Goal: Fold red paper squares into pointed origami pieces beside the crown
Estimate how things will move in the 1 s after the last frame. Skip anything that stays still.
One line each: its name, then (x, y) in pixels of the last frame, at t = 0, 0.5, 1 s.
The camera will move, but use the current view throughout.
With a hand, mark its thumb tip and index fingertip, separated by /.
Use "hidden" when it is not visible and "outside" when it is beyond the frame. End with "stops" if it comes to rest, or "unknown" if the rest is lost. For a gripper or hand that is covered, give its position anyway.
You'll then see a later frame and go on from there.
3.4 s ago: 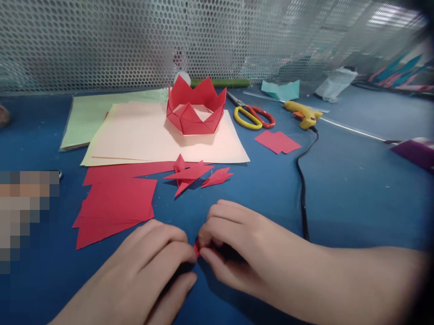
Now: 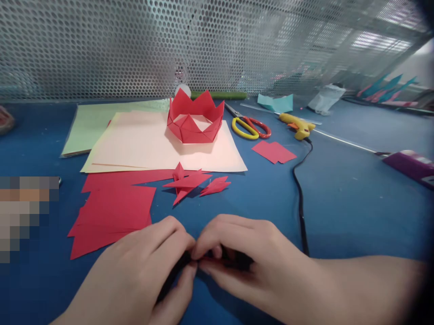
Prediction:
pointed red origami piece: (198, 259) (184, 223) (192, 229)
left hand: (182, 254)/(190, 255) (183, 226)/(176, 230) (181, 229)/(173, 227)
right hand: (204, 262)/(197, 266) (185, 228)/(190, 219) (187, 244)/(188, 214)

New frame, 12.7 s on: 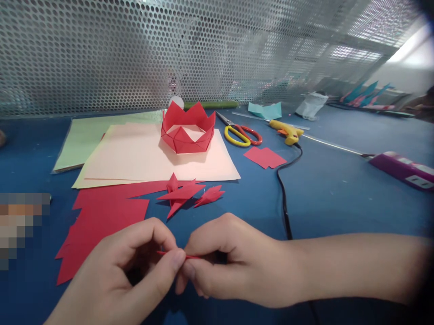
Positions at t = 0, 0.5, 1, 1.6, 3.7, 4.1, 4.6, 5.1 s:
pointed red origami piece: (183, 256) (209, 227) (211, 206) stops
small red paper square: (258, 157) (258, 157) (258, 157) (261, 156) (177, 245) (174, 254) (175, 243) (179, 242)
left hand: (177, 243)/(169, 250) (168, 237)/(170, 256) (170, 236)/(169, 253) (171, 238)/(170, 259) unknown
right hand: (185, 277)/(181, 300) (211, 235)/(237, 246) (240, 151)/(247, 146) (256, 158)/(249, 150) (182, 232)/(168, 211) (183, 302)/(188, 257) (189, 251)/(198, 239) (185, 241)/(214, 239)

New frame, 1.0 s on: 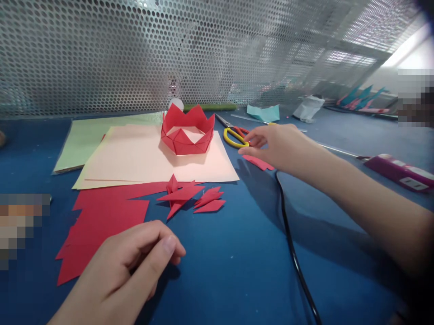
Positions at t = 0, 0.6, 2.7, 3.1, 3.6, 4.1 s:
small red paper square: (256, 162) (258, 158) (180, 243) (176, 252) (177, 242) (180, 240)
right hand: (239, 153)/(246, 149) (254, 160)/(248, 152) (183, 231)/(169, 211) (184, 299)/(188, 256) (189, 250)/(197, 239) (185, 240)/(213, 239)

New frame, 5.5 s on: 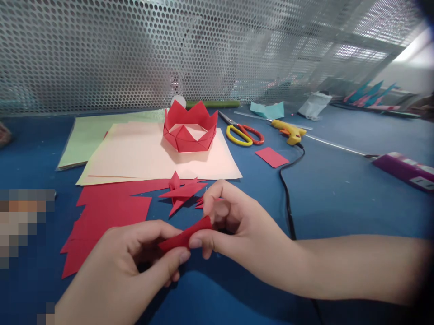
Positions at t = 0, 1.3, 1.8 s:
small red paper square: (185, 237) (180, 249) (184, 234)
left hand: (193, 249)/(187, 255) (192, 262)/(190, 265) unknown
right hand: (184, 248)/(207, 217) (184, 261)/(182, 232) (191, 244)/(194, 210)

